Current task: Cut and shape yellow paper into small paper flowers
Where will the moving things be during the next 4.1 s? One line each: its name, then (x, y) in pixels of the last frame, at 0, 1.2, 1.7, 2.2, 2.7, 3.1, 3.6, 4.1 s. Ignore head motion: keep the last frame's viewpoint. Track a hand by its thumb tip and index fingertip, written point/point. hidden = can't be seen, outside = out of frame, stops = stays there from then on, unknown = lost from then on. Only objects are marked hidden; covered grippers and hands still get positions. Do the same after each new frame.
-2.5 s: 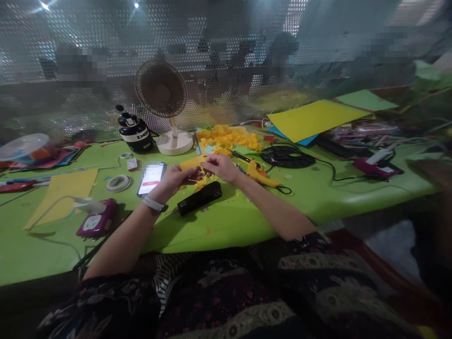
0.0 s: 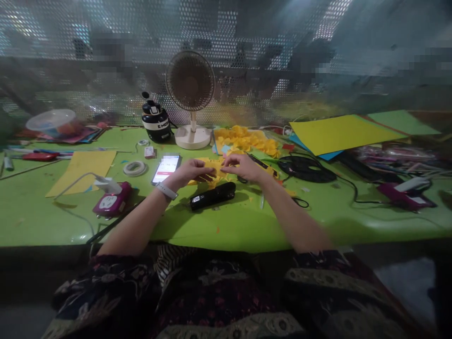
left hand: (218, 169)/(213, 173) (217, 165)/(214, 167) (221, 175)/(218, 174) (209, 164)/(209, 166) (214, 160)/(209, 166) (219, 166)/(211, 171) (220, 168)/(220, 168) (220, 166)/(222, 170)
right hand: (220, 169)/(225, 166) (226, 172)/(228, 172) (221, 174)/(225, 177) (227, 163)/(232, 167) (225, 168)/(223, 163) (219, 176)/(216, 175) (219, 163)/(224, 166) (219, 164)/(225, 166)

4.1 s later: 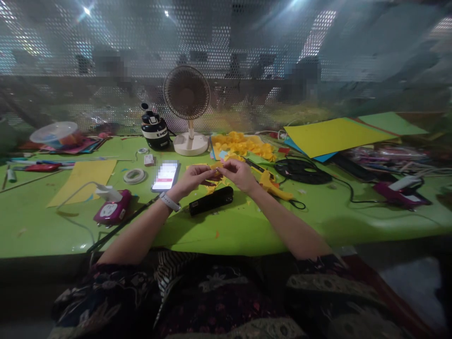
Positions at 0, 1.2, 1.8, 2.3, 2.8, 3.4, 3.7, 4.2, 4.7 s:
small folded yellow paper piece: (217, 168) (217, 169) (217, 171) (216, 172) (216, 171) (216, 169) (215, 169) (209, 166) (209, 163)
left hand: (217, 171)/(219, 174) (219, 174)/(219, 180) (224, 177)/(217, 184) (223, 177)/(218, 184) (221, 177)/(217, 183) (216, 167)/(213, 174) (216, 166)/(212, 173) (212, 164)/(208, 169) (213, 168)/(209, 172)
right hand: (216, 169)/(222, 171) (218, 166)/(225, 172) (218, 166)/(225, 173) (217, 167)/(225, 173) (214, 169)/(226, 178) (213, 173)/(222, 177) (218, 171)/(223, 175) (240, 184)/(243, 178) (243, 182)/(246, 178)

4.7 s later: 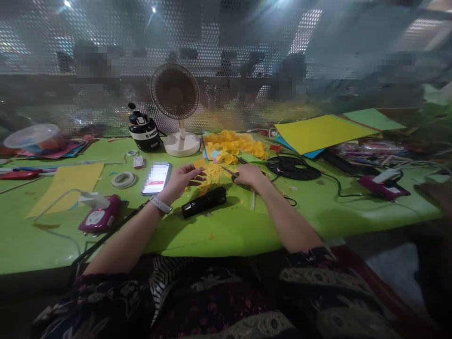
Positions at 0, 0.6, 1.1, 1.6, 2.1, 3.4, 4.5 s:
black-handled scissors: (232, 173) (214, 170) stops
left hand: (204, 169)/(201, 172) (200, 163)/(198, 166) (201, 164)/(201, 168) (200, 162)/(200, 166) stops
right hand: (236, 181)/(238, 177) (208, 181)/(222, 175) (206, 182)/(219, 179) (209, 180)/(219, 180) stops

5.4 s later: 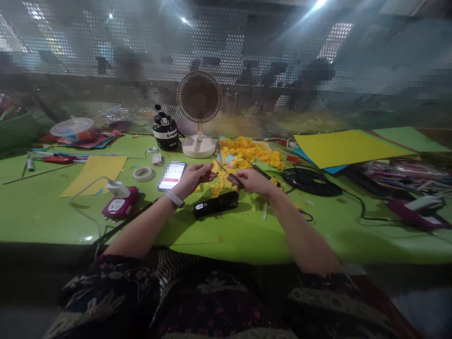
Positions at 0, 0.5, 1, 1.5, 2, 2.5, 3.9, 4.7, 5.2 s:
small folded yellow paper piece: (215, 168) (213, 167) (212, 165) (211, 167) (213, 170) (219, 178) (223, 172) stops
left hand: (214, 164)/(212, 170) (213, 164)/(210, 168) (209, 161)/(212, 165) (214, 169)/(210, 166) (220, 174)/(218, 164) (222, 179)/(219, 169) (222, 175)/(218, 158) (223, 174)/(220, 179) (222, 174)/(217, 180)
right hand: (223, 180)/(236, 186) (226, 175)/(239, 181) (231, 177)/(239, 179) (235, 179)/(239, 180) (234, 183)/(239, 183) (234, 184)/(237, 184) (225, 174)/(229, 180) stops

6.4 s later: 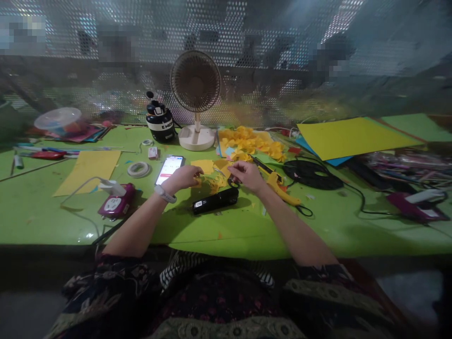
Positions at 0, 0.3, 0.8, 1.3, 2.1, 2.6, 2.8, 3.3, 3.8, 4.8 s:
small folded yellow paper piece: (222, 167) (220, 167) (222, 167) (222, 167) (229, 165) (229, 168) (233, 166) (246, 169) (245, 168) (222, 170)
left hand: (197, 183)/(203, 176) (219, 174)/(220, 167) (216, 163)/(213, 168) (216, 182)/(205, 184) (197, 169)/(194, 166) (199, 172)/(195, 162) (200, 171)/(196, 162) (202, 168)/(199, 161) (211, 167)/(208, 161) (220, 168)/(214, 170)
right hand: (226, 168)/(231, 172) (224, 169)/(229, 173) (227, 166)/(231, 170) (224, 171)/(227, 175) (236, 163)/(237, 167) (235, 173)/(235, 174) (239, 169)/(240, 170) (250, 175)/(250, 172) (256, 169)/(252, 171) (228, 176)/(219, 174)

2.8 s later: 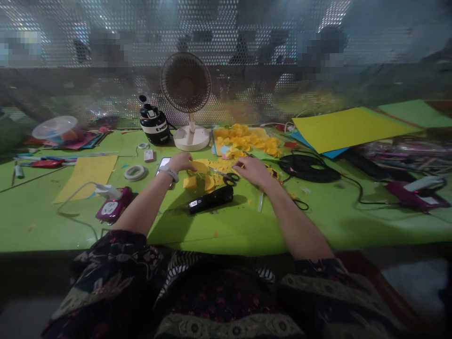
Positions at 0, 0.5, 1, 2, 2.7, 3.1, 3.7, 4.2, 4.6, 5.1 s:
small folded yellow paper piece: (227, 165) (241, 167) (240, 166) (215, 169) (215, 169) (214, 169) (214, 169) (217, 167) stops
left hand: (196, 172)/(193, 163) (198, 169)/(194, 162) (205, 166)/(202, 161) (212, 167)/(207, 170) (213, 166)/(221, 168) (218, 174)/(221, 173) (219, 174)/(221, 174) (219, 174)/(221, 173) (218, 175)/(220, 171) (214, 170)/(214, 164)
right hand: (234, 167)/(235, 169) (246, 173)/(246, 169) (251, 166)/(248, 168) (221, 175)/(211, 173) (220, 166)/(224, 170) (218, 167)/(223, 170) (217, 168)/(223, 171) (220, 163)/(229, 174) (216, 169)/(227, 174) (216, 170)/(226, 176)

